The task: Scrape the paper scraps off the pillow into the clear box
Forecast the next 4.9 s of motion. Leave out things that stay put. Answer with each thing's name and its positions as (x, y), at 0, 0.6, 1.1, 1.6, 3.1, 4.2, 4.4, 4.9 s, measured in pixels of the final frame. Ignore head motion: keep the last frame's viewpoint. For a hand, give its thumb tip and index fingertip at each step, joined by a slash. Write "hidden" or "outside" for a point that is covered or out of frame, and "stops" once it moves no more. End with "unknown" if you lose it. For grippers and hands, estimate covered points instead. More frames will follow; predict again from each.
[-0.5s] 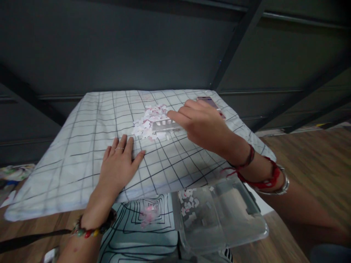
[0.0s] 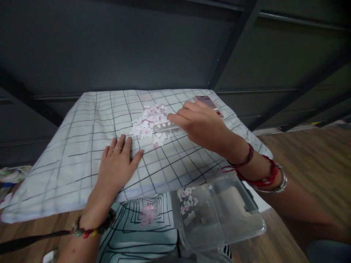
white slotted plastic scraper: (166, 129) (177, 133) (184, 140) (188, 143) (185, 123) (183, 137) (172, 134) (175, 136)
right hand: (184, 118)/(174, 124) (204, 126)/(186, 127) (218, 136)/(197, 134) (224, 137)/(204, 136) (208, 120)/(193, 116) (208, 132)/(189, 132) (195, 129)/(179, 130) (206, 131)/(187, 132)

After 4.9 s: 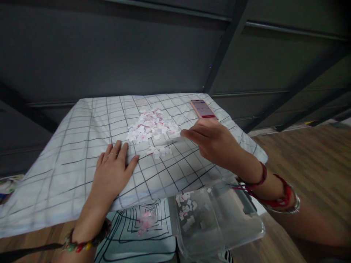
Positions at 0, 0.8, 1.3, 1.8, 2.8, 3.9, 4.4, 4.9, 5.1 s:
white slotted plastic scraper: (170, 141) (178, 157) (183, 149) (183, 155) (206, 175) (222, 173) (213, 158) (219, 163) (218, 163)
left hand: (136, 156)/(125, 144) (136, 155)/(126, 144) (136, 155)/(125, 144) (136, 155)/(125, 144) (137, 159)/(132, 145) (161, 173)/(159, 157) (161, 175)/(157, 157) (156, 182)/(164, 162) (152, 192)/(163, 174)
right hand: (199, 135)/(182, 137) (202, 147)/(189, 149) (212, 141)/(197, 142) (211, 148)/(197, 150) (227, 161)/(216, 168) (256, 161)/(236, 164) (249, 146)/(228, 148) (254, 152)/(235, 153) (258, 153)/(238, 154)

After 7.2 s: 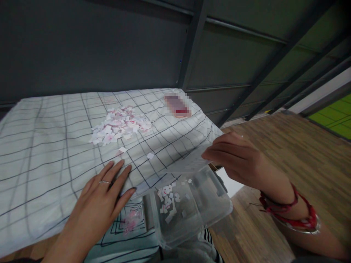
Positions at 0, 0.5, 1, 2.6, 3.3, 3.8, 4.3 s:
white slotted plastic scraper: (188, 163) (182, 159) (173, 169) (114, 207) (152, 130) (164, 144) (164, 144)
teal case with black line pattern: (129, 230) (129, 230) (129, 230) (129, 230) (129, 230) (115, 243) (110, 245)
left hand: (134, 192)/(130, 168) (133, 194)/(129, 169) (133, 194)/(128, 168) (100, 214)/(87, 176) (85, 238)/(95, 230) (70, 240)/(83, 220) (63, 242)/(69, 220)
right hand: (216, 155)/(203, 159) (211, 151)/(196, 155) (199, 157)/(186, 160) (141, 198)/(130, 194) (175, 134)/(160, 133) (161, 235)/(150, 203) (154, 244)/(144, 206)

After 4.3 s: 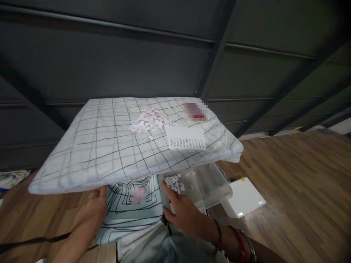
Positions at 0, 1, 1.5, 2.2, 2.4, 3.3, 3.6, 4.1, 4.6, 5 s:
white slotted plastic scraper: (185, 138) (185, 138) (185, 138) (185, 138) (185, 138) (185, 138) (185, 138) (180, 134) (181, 133) (179, 135)
left hand: (103, 196)/(106, 185) (149, 148)/(141, 138) (145, 203)/(150, 189) (149, 204)/(153, 184) (146, 190)/(153, 183) (148, 135)/(147, 117) (147, 134)/(148, 117) (145, 131)/(148, 118) (144, 133)/(145, 120) (141, 134)/(141, 120)
right hand: (167, 211)/(161, 183) (185, 146)/(180, 135) (163, 206)/(159, 193) (167, 194)/(163, 188) (172, 181)/(167, 180) (183, 148)/(179, 143) (184, 147)/(180, 144) (185, 148)/(181, 145) (184, 147)/(177, 146) (189, 147)/(178, 142)

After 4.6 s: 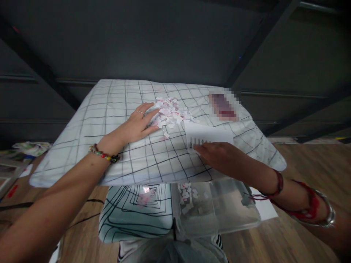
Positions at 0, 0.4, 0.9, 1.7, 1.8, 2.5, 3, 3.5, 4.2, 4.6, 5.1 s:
white slotted plastic scraper: (207, 137) (202, 138) (204, 128) (222, 123) (216, 126) (218, 130) (213, 131) (214, 136) (223, 145) (232, 149) (220, 142)
left hand: (158, 129)/(160, 111) (155, 130)/(156, 112) (155, 130)/(155, 113) (163, 146)/(168, 123) (164, 146)/(168, 124) (163, 147)/(168, 127) unknown
right hand: (207, 153)/(196, 150) (212, 153)/(198, 144) (235, 145)/(218, 135) (255, 123)/(240, 117) (256, 127)/(237, 121) (260, 131)/(238, 124) (258, 132)/(236, 125) (260, 137)/(236, 130) (270, 146)/(245, 139) (282, 148)/(260, 143) (262, 139)/(243, 134)

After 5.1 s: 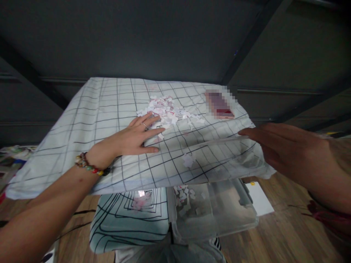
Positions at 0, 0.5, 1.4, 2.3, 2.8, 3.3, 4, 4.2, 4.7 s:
white slotted plastic scraper: (217, 144) (218, 157) (230, 175) (204, 146) (192, 133) (201, 140) (232, 158) (218, 131) (209, 136)
left hand: (156, 150)/(164, 130) (157, 150)/(163, 130) (149, 177)/(156, 139) (150, 174)/(155, 137) (150, 174)/(153, 137) (150, 174)/(154, 138) (150, 175)/(154, 137) (150, 174)/(153, 137) (150, 171)/(151, 134)
right hand: (261, 140)/(240, 135) (265, 150)/(242, 146) (286, 176)/(263, 162) unknown

